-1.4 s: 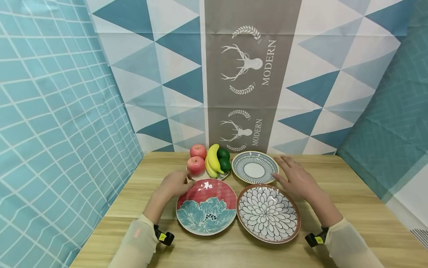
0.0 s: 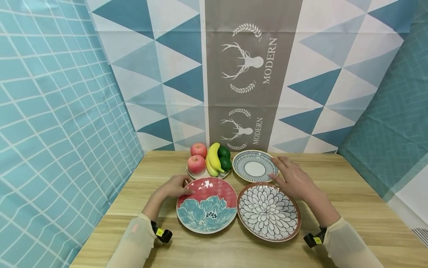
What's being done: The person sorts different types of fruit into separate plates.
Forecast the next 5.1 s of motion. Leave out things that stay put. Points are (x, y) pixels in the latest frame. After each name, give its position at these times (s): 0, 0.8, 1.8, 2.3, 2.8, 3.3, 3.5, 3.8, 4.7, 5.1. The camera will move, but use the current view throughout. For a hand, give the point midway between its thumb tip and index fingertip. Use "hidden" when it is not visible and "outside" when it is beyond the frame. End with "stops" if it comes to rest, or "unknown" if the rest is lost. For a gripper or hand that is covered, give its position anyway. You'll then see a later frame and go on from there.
green avocado: (225, 163) (225, 163) (225, 163) (225, 164) (224, 164) (227, 162) (228, 162) (227, 162) (216, 180) (214, 192)
right hand: (269, 168) (242, 160) (221, 165) (219, 164) (218, 164) (221, 163) (222, 163) (222, 164) (211, 183) (208, 195)

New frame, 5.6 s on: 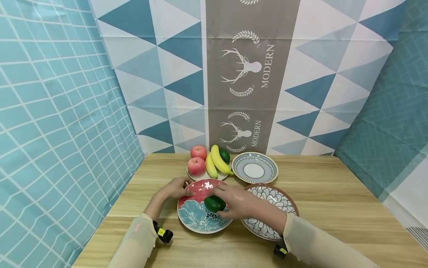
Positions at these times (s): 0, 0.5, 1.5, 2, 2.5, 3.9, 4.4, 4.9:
green avocado: (215, 203) (209, 208) (194, 213) (196, 212) (196, 208) stops
right hand: (209, 207) (204, 212) (189, 216) (188, 215) (190, 204) (221, 158) stops

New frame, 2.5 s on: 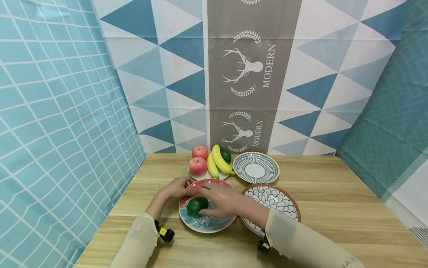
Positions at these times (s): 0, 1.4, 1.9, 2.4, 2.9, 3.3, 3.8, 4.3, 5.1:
green avocado: (226, 156) (226, 156) (226, 156) (223, 153) (223, 154) (222, 153) (223, 153) (223, 151) (222, 145)
right hand: (192, 204) (222, 157) (222, 155) (220, 155) (220, 155) (219, 154) (220, 155) (221, 153) (220, 146)

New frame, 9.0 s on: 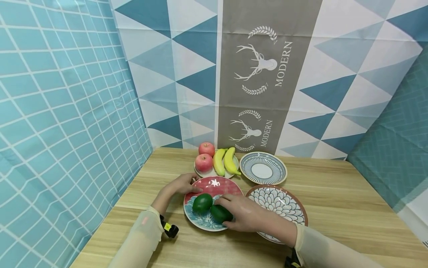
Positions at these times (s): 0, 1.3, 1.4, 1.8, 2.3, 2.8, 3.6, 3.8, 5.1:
left hand: (197, 189) (197, 189) (197, 189) (197, 189) (196, 189) (196, 190) (193, 195) (192, 196) (206, 161)
right hand: (214, 217) (225, 206) (227, 203) (238, 192) (252, 182) (270, 180) (282, 187) (285, 192) (287, 197)

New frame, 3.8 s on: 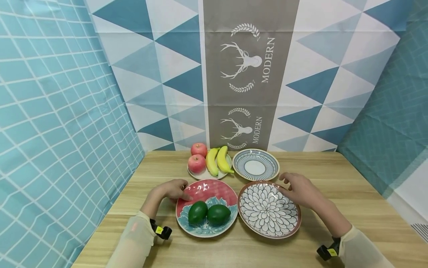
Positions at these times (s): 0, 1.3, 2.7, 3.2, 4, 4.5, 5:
left hand: (186, 197) (196, 162) (214, 145) (218, 154) (222, 155) stops

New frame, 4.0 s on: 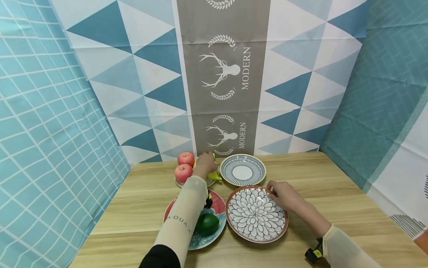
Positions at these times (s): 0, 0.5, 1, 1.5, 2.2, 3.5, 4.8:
yellow banana: (212, 169) (213, 168) (213, 168) (212, 165) (221, 165) (251, 195) (253, 216)
left hand: (208, 162) (210, 163) (209, 164) (211, 159) (220, 158) (251, 187) (255, 209)

